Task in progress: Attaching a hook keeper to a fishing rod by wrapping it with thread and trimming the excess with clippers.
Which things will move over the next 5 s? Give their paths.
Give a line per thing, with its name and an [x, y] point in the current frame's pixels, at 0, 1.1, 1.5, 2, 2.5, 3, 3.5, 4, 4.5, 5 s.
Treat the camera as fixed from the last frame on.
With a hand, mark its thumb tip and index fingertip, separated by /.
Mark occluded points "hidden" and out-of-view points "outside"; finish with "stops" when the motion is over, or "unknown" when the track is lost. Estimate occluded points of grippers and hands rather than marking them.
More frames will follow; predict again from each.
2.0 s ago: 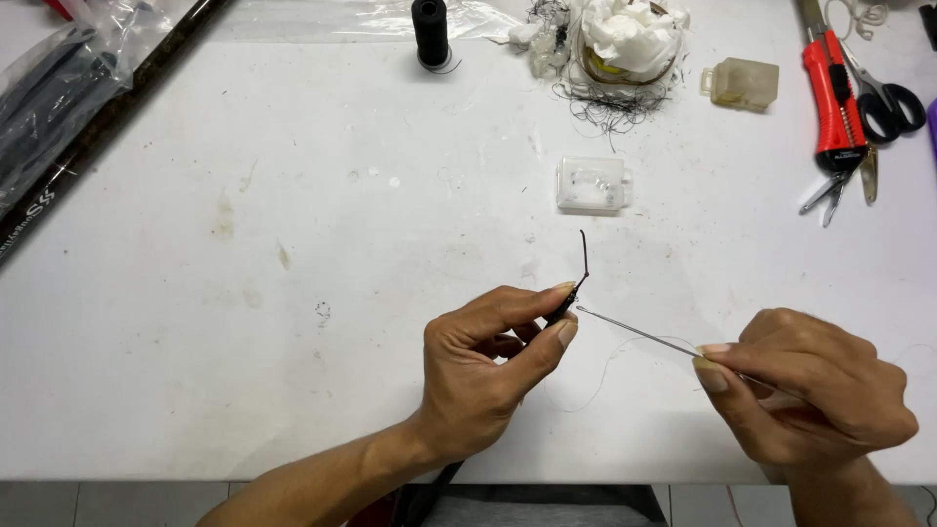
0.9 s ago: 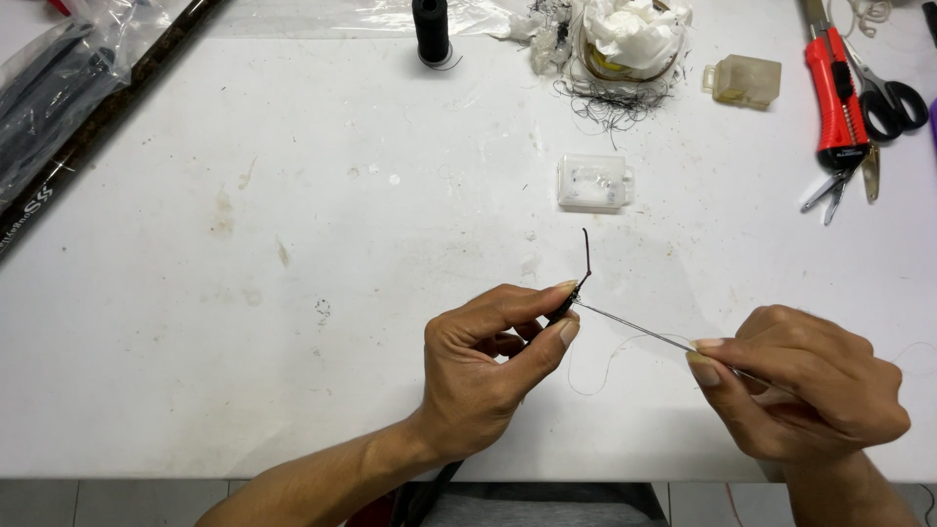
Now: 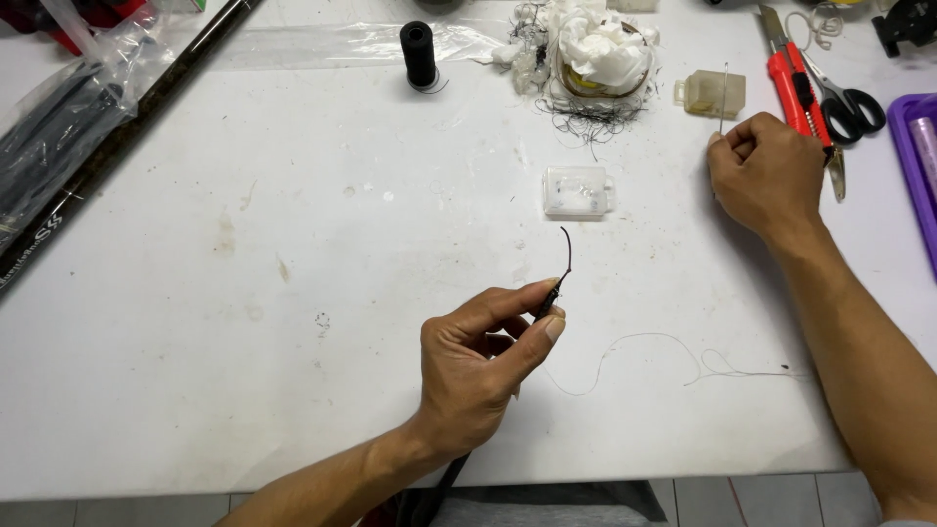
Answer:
black fishing rod with tan handle: [452, 471] [464, 472] [475, 460] [489, 450] [456, 432] [349, 354] [337, 272] [326, 265] [322, 271] [323, 276]
gold nail clippers: [837, 174] [837, 174] [837, 174] [837, 174] [853, 171] [820, 183] [726, 209] [679, 232] [679, 234] [674, 238]
left hand: [557, 326]/[554, 285] [555, 323]/[532, 260] [557, 320]/[550, 318] [562, 313]/[551, 315] [585, 323]/[563, 331] [576, 311]/[561, 325] [572, 254]/[567, 258] [566, 241]/[542, 270] [520, 254]/[546, 278] [514, 244]/[542, 284]
right hand: [721, 140]/[726, 155] [918, 428]/[668, 427] [911, 450]/[662, 431] [884, 137]/[886, 140] [843, 179]/[860, 170] [856, 168]/[848, 164] [747, 228]/[788, 147] [690, 269]/[740, 190] [683, 279]/[735, 203] [676, 287]/[732, 207]

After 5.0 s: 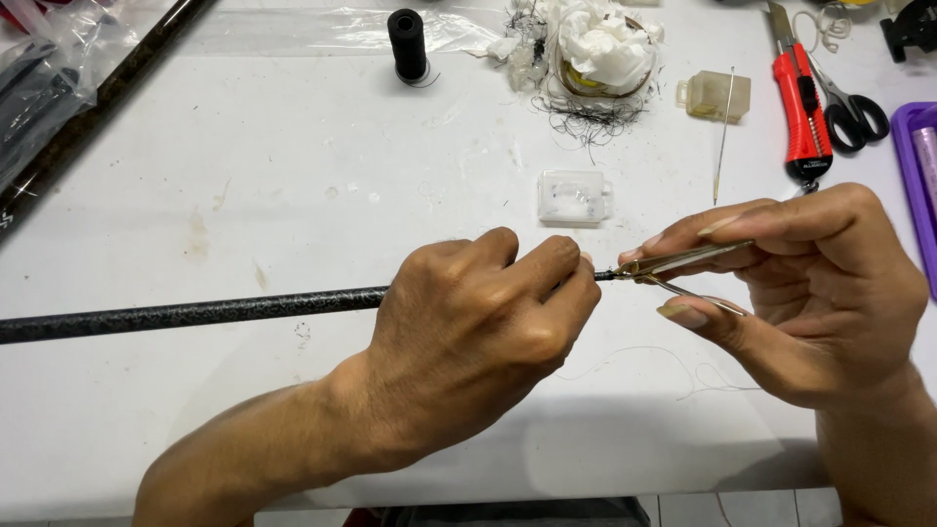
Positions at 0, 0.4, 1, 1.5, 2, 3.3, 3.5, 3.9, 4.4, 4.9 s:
gold nail clippers: [676, 266] [664, 263] [695, 239] [678, 252] [663, 255] [674, 251] [678, 252] [702, 248] [685, 261] [681, 263]
left hand: [502, 268]/[531, 313] [512, 264]/[529, 327] [509, 264]/[534, 304] [505, 260]/[530, 306] [516, 260]/[529, 327] [507, 259]/[523, 325] [507, 257]/[524, 316] [506, 261]/[545, 275] [524, 240]/[532, 303] [517, 244]/[542, 285]
right hand: [677, 318]/[742, 237] [673, 313]/[736, 237] [712, 280]/[778, 206] [696, 302]/[757, 222] [676, 300]/[741, 228] [693, 294]/[753, 218] [693, 298]/[759, 222] [714, 291]/[779, 213] [697, 312]/[761, 229] [688, 312]/[757, 236]

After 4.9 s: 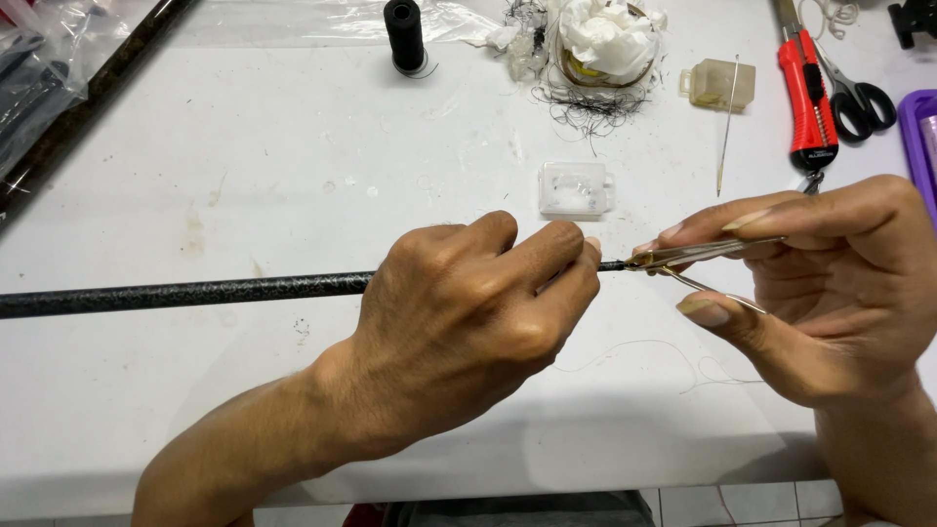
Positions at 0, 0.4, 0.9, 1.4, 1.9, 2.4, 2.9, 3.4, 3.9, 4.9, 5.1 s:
black fishing rod with tan handle: [286, 287] [288, 285] [290, 286] [290, 287] [291, 285] [289, 288] [295, 303] [436, 339] [463, 437] [450, 493] [447, 494]
gold nail clippers: [691, 258] [695, 257] [696, 259] [697, 260] [697, 261] [724, 211] [712, 236] [722, 235] stops
thin length of black thread: [694, 373] [694, 373] [694, 373] [694, 373] [694, 373] [694, 373] [694, 373] [694, 373] [691, 363] [660, 302] [664, 304]
left hand: [520, 239]/[546, 281] [518, 238]/[544, 282] [523, 236]/[549, 280] [533, 235]/[547, 286] [528, 236]/[550, 283] [523, 236]/[555, 272] [567, 256]/[553, 258] [644, 258]/[632, 276] [597, 265]/[586, 277] [553, 315]/[554, 303] [556, 317]/[548, 307]
right hand: [696, 307]/[768, 229] [704, 307]/[770, 229] [708, 310]/[777, 229] [704, 312]/[773, 230] [709, 309]/[770, 229] [733, 244]/[796, 181] [692, 215]/[715, 220] [681, 293]/[581, 199] [667, 270]/[639, 269] [693, 319]/[687, 329] [696, 325]/[692, 325]

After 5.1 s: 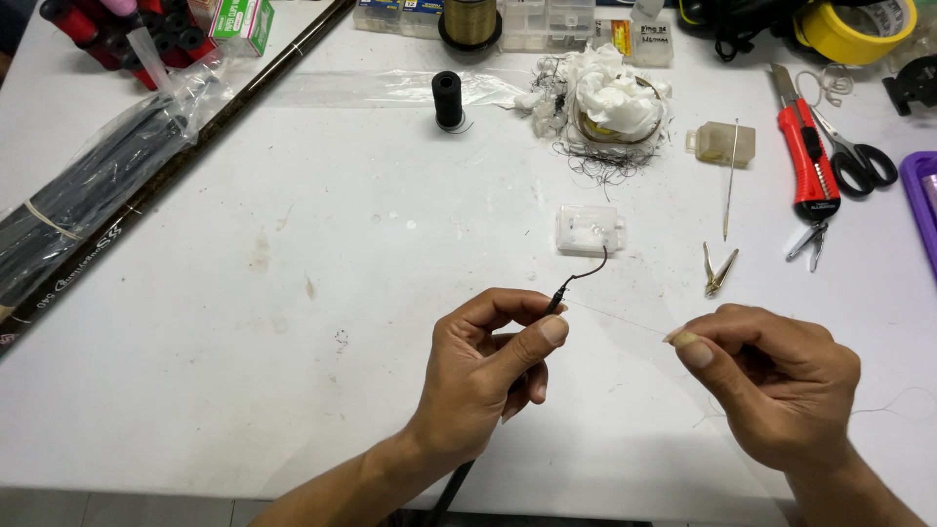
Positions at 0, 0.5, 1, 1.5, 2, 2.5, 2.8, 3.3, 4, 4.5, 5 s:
left hand: [560, 326]/[554, 319] [559, 330]/[559, 324] [555, 336]/[559, 303] [551, 341]/[555, 310] [545, 341]/[556, 329] [540, 334]/[559, 330] [538, 332]/[567, 334] [545, 336]/[577, 324] [545, 344]/[552, 340] [542, 336]/[574, 338] [543, 337]/[559, 313]

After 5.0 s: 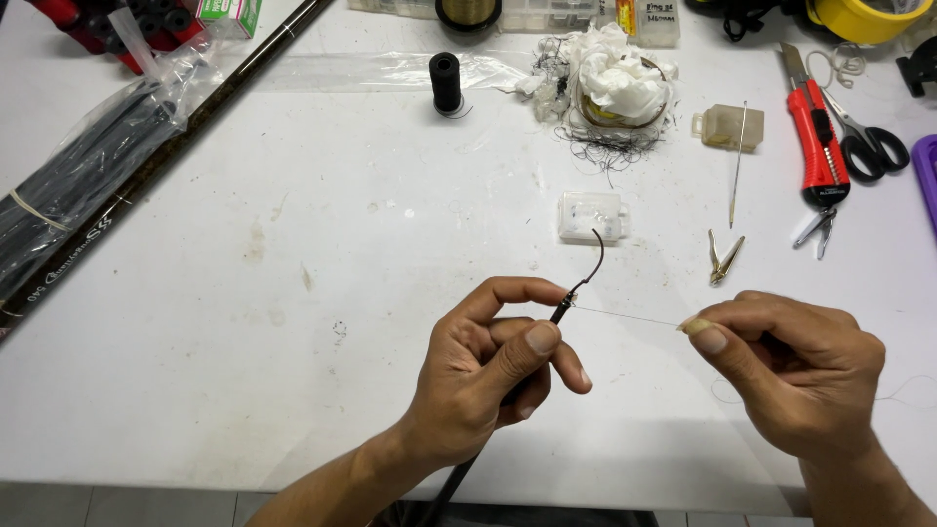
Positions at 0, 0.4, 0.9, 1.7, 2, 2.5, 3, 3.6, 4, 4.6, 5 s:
black fishing rod with tan handle: [460, 473] [462, 474] [464, 476] [481, 437] [476, 441] [473, 443] [451, 444] [448, 443] [452, 444] [450, 448] [448, 455]
long metal needle: [738, 165] [738, 165] [738, 165] [738, 165] [738, 165] [738, 165] [737, 163] [688, 212] [659, 239] [653, 240] [668, 251]
thin length of black thread: [682, 325] [679, 328] [673, 329] [658, 297] [655, 299] [652, 303] [708, 387] stops
left hand: [547, 330]/[563, 305] [547, 325]/[581, 336] [561, 329]/[587, 342] [570, 283]/[569, 299] [592, 282]/[569, 296] [587, 278]/[579, 294] [547, 272]/[541, 288] [540, 277]/[538, 290] [544, 283]/[541, 296] [545, 286]/[542, 296] [551, 292]/[548, 304]
right hand: [700, 326]/[699, 333] [698, 330]/[697, 337] [690, 332]/[691, 339] [669, 302]/[666, 308] [665, 305]/[665, 311] [664, 307]/[661, 314] [734, 157]/[754, 168] [699, 221]/[706, 229] [670, 242]/[680, 254] [663, 243]/[674, 254] [683, 256]/[690, 268]

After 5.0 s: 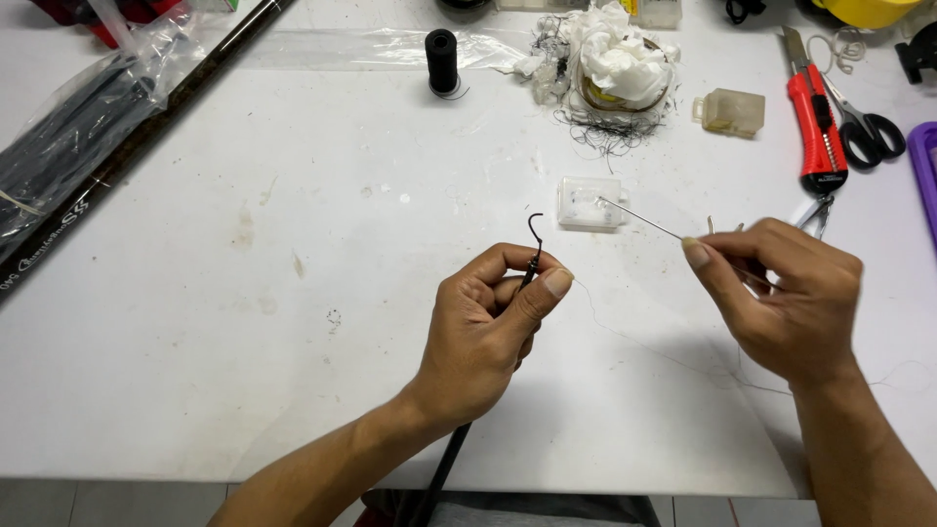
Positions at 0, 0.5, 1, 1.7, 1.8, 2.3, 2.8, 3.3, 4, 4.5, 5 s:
black fishing rod with tan handle: [454, 446] [447, 464] stops
long metal needle: [676, 237] [645, 334] [642, 329] [643, 332] [644, 331] [731, 236] [738, 143] [732, 150] stops
gold nail clippers: [722, 228] [722, 228] [722, 228] [722, 228] [722, 228] [722, 228] [722, 228] [722, 228] [721, 253] stops
left hand: [560, 279]/[555, 292] [576, 296]/[573, 308] [576, 297]/[577, 306] [576, 295]/[576, 308] [579, 298]/[577, 309] [574, 295]/[567, 310] [567, 291]/[563, 307] [564, 290]/[560, 302] [567, 289]/[561, 304] [567, 292]/[563, 295] [533, 278]/[554, 276]
right hand: [690, 242]/[697, 254] [677, 340]/[692, 335] [667, 332]/[683, 330] [675, 337]/[690, 335] [670, 333]/[683, 331] [763, 252]/[777, 256] [735, 150]/[743, 171] [731, 178]/[755, 197] [710, 246]/[726, 263] stops

